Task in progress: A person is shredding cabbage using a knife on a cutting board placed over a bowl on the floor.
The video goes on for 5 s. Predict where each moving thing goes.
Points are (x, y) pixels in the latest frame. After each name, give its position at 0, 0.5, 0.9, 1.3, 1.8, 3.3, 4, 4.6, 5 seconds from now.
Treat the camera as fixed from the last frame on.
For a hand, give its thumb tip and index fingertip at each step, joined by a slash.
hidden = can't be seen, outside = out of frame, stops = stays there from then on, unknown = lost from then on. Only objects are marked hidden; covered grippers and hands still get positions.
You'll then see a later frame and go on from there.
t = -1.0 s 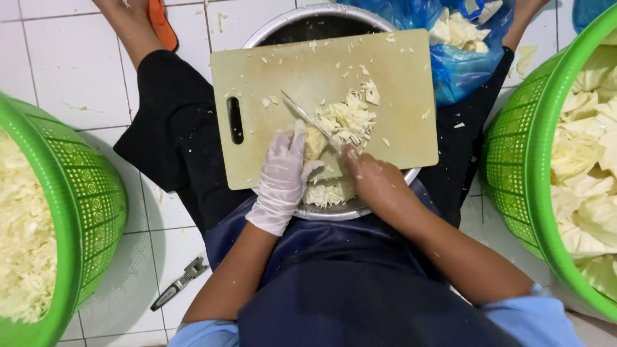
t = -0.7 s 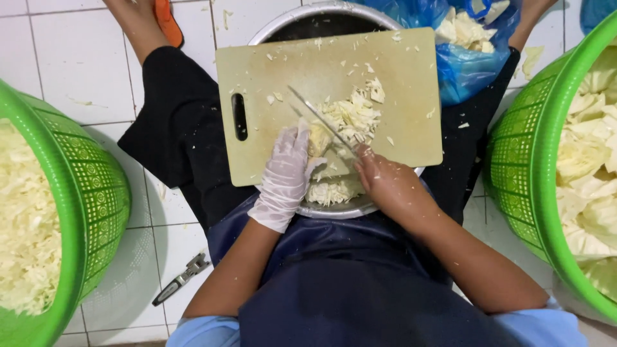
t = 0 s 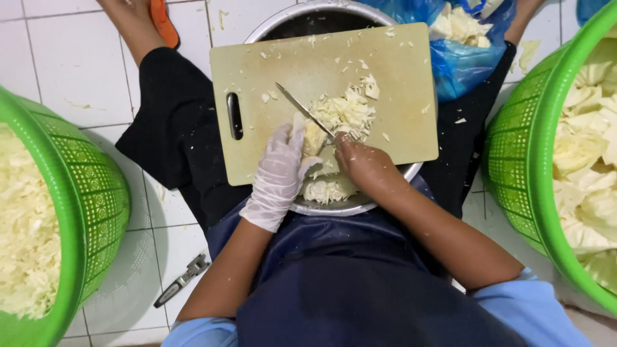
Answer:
kitchen knife: (317, 122) (317, 129) (316, 132) (310, 121) (317, 130) (318, 132) (317, 140) (306, 126) (300, 123)
small cabbage wedge: (309, 138) (309, 140) (306, 143) (302, 134) (300, 138) (285, 128) (290, 136) stops
left hand: (320, 162)/(302, 129) (320, 162)/(299, 135) (311, 161)/(296, 128) (313, 154)/(294, 123) (319, 158)/(292, 125) (301, 138)/(270, 110) (303, 155)/(286, 132) (303, 157)/(288, 143) (305, 156)/(292, 149)
right hand: (336, 154)/(341, 142) (340, 159)/(342, 154) (337, 164)/(337, 146) (335, 152)/(334, 150) (343, 167)/(347, 150) (339, 168)/(343, 150) (343, 176)/(345, 160) (335, 162)/(337, 147) (324, 158)/(324, 140)

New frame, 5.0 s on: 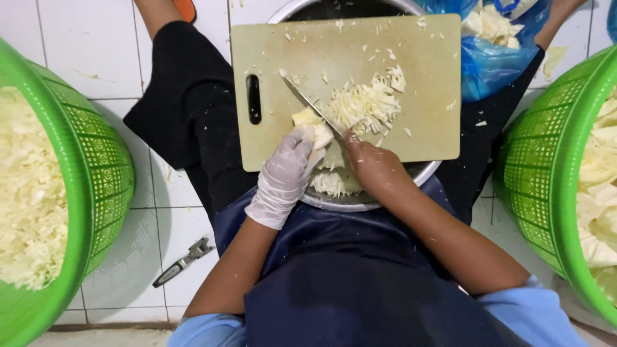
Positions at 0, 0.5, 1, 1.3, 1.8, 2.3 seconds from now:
kitchen knife: (324, 118) (331, 123) (324, 120) (323, 130) stops
left hand: (326, 152)/(312, 144) (330, 150)/(312, 147) (326, 154)/(314, 148) (323, 154)/(310, 153) stops
right hand: (345, 156)/(347, 137) (351, 160)/(358, 146) (344, 154)/(350, 143) (350, 170)/(357, 155) (349, 175)/(357, 161) (347, 174)/(355, 161)

